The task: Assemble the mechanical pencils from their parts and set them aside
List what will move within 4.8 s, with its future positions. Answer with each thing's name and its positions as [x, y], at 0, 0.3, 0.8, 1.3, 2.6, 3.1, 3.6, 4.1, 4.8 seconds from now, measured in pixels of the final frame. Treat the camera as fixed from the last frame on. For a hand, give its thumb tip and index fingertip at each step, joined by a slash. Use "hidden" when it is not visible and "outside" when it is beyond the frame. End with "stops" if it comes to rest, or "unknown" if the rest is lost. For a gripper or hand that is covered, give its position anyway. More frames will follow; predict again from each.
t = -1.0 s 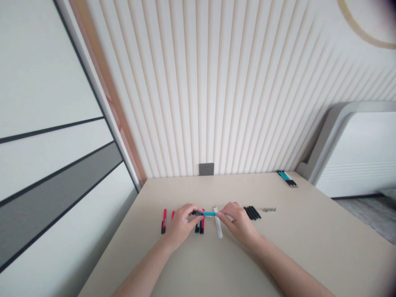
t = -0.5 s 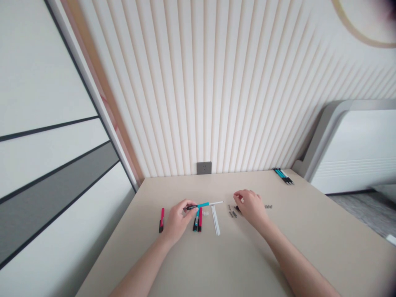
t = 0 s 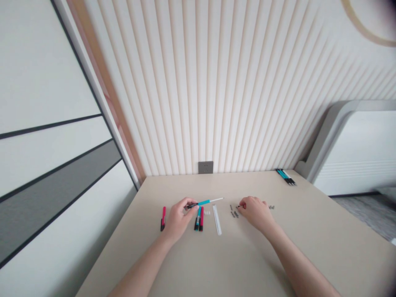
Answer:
black pencil grip section: [241, 205] [240, 204] [229, 198] [232, 193] [220, 199] [218, 201] [218, 202] [217, 202] [217, 206]
right hand: [243, 207]/[241, 209] [242, 206]/[242, 207] [231, 194]/[229, 191] [238, 190]/[236, 189] [228, 199]/[227, 193] [225, 202]/[224, 199] [225, 204]/[223, 201] [224, 204]/[222, 201] [223, 205]/[218, 202]

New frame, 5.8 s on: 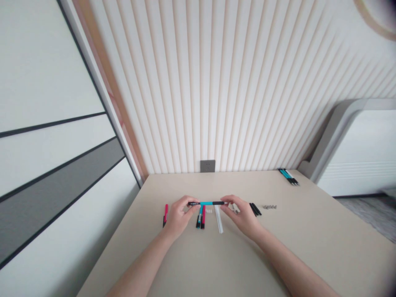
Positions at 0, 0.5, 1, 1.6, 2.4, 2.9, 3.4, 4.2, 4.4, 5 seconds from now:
blue mechanical pencil barrel with white inner tube: [203, 203] [203, 204] [204, 205] [205, 200] [204, 208] [204, 208] [204, 206] [204, 205] [204, 205] [208, 211]
left hand: [198, 205]/[199, 204] [199, 205]/[199, 204] [200, 207]/[200, 205] [194, 202]/[195, 192] [198, 210]/[200, 207] [198, 210]/[200, 209] [198, 208]/[199, 207] [198, 207]/[200, 206] [198, 207]/[200, 206] [202, 216]/[205, 212]
right hand: [223, 207]/[221, 200] [223, 208]/[220, 205] [224, 204]/[223, 210] [224, 204]/[221, 205] [223, 205]/[223, 213] [222, 208]/[220, 213] [222, 208]/[220, 200] [221, 209]/[219, 203] [221, 208]/[221, 206] [222, 207]/[224, 202]

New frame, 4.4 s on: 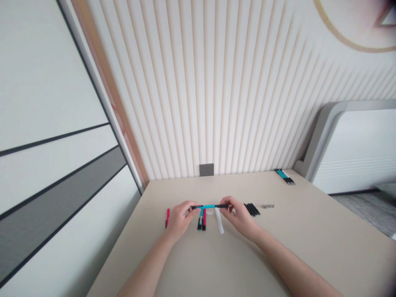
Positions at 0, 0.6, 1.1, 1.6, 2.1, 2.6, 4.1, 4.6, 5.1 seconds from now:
blue mechanical pencil barrel with white inner tube: [205, 206] [209, 212] [209, 210] [208, 209] [205, 212] [203, 209] [195, 207] stops
black pencil grip section: [221, 206] [225, 207] [222, 204] [236, 194] [230, 204] [231, 205] [238, 200] [239, 203] [241, 205]
left hand: [199, 209]/[200, 207] [203, 217]/[206, 213] [207, 221]/[217, 209] [204, 218]/[214, 207] [204, 216]/[207, 205] [203, 213]/[204, 209] [203, 209]/[208, 206] stops
right hand: [221, 208]/[221, 206] [222, 207]/[223, 202] [221, 208]/[223, 196] [235, 193]/[235, 186] [223, 204]/[221, 204] [222, 205]/[222, 209] [231, 196]/[226, 196] [241, 200]/[235, 197] [235, 203]/[233, 205]

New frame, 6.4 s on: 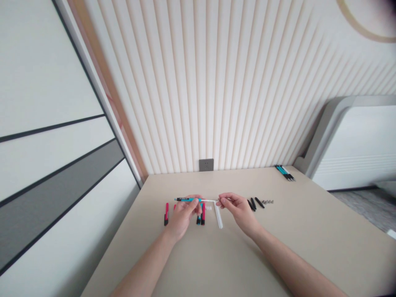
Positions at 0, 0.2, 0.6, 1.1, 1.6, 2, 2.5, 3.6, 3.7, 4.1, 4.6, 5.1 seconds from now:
blue mechanical pencil barrel with white inner tube: [190, 200] [190, 199] [190, 199] [189, 200] [193, 203] [197, 208] [192, 200] [190, 198] [190, 198] [188, 198] [188, 197] [194, 202]
black pencil grip section: hidden hidden hidden hidden [239, 200] [239, 200] hidden [222, 195] [222, 195] [220, 196] [219, 196] [214, 202]
small metal spring: [217, 200] [217, 200] [217, 200] [216, 200] [214, 205] [214, 207] [214, 201] [210, 198] [210, 198] [209, 196] [209, 196] hidden
left hand: [197, 201]/[202, 199] [197, 200]/[201, 198] [197, 200]/[202, 198] [197, 200]/[201, 198] [200, 204]/[206, 202] [206, 210]/[209, 205] [200, 202]/[201, 199] [196, 199]/[197, 197] [197, 199]/[197, 197] [195, 198]/[195, 197] [196, 198]/[196, 197] [202, 203]/[202, 202]
right hand: [222, 199]/[219, 199] [223, 199]/[220, 198] [222, 201]/[219, 200] [222, 201]/[220, 200] [216, 208]/[215, 206] [218, 204]/[217, 210] [233, 192]/[230, 192] [226, 195]/[227, 194] [226, 195]/[227, 194] [224, 197]/[225, 196] [224, 198]/[225, 196] [219, 206]/[219, 202]

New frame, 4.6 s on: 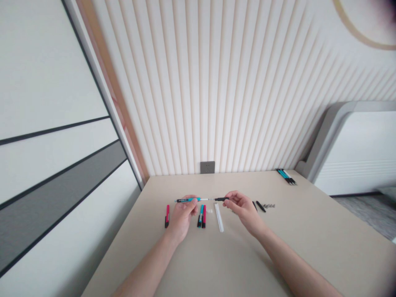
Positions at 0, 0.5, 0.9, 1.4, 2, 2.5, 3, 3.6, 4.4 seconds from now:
blue mechanical pencil barrel with white inner tube: [190, 200] [195, 204] [198, 207] stops
black pencil grip section: [221, 199] [216, 205] [215, 208] [214, 209] [214, 210] [216, 210] [217, 209] [216, 210] [216, 213]
left hand: [197, 201]/[198, 199] [204, 206]/[203, 204] [207, 209]/[206, 209] [206, 208]/[206, 209] [206, 208]/[207, 210] [209, 215]/[209, 209] [207, 210]/[208, 206] [209, 212]/[208, 207] [209, 212]/[210, 210]
right hand: [226, 201]/[226, 199] [221, 209]/[220, 205] [220, 210]/[219, 209] [219, 213]/[219, 211] [220, 214]/[218, 213] [221, 210]/[220, 213] [221, 214]/[218, 208] [221, 212]/[219, 212] [220, 212]/[218, 219]

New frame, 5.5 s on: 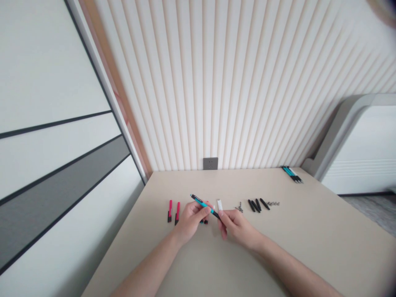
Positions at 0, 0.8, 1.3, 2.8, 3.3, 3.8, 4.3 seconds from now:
blue mechanical pencil barrel with white inner tube: [201, 202] [209, 202] [207, 199] [203, 209] [205, 200] [200, 193] [202, 193]
black pencil grip section: [216, 214] [209, 225] [213, 217] [220, 211] [221, 203] [216, 194] [218, 195]
left hand: [212, 208]/[213, 208] [211, 210]/[205, 186] [212, 207]/[211, 194] [212, 214]/[212, 210] [207, 201]/[206, 196] [198, 194]/[198, 192] [199, 195]/[199, 193]
right hand: [219, 212]/[222, 235] [213, 225]/[215, 236] [217, 225]/[217, 229] [224, 207]/[231, 227] [225, 203]/[226, 217] [265, 193]/[263, 192] [267, 196]/[266, 198]

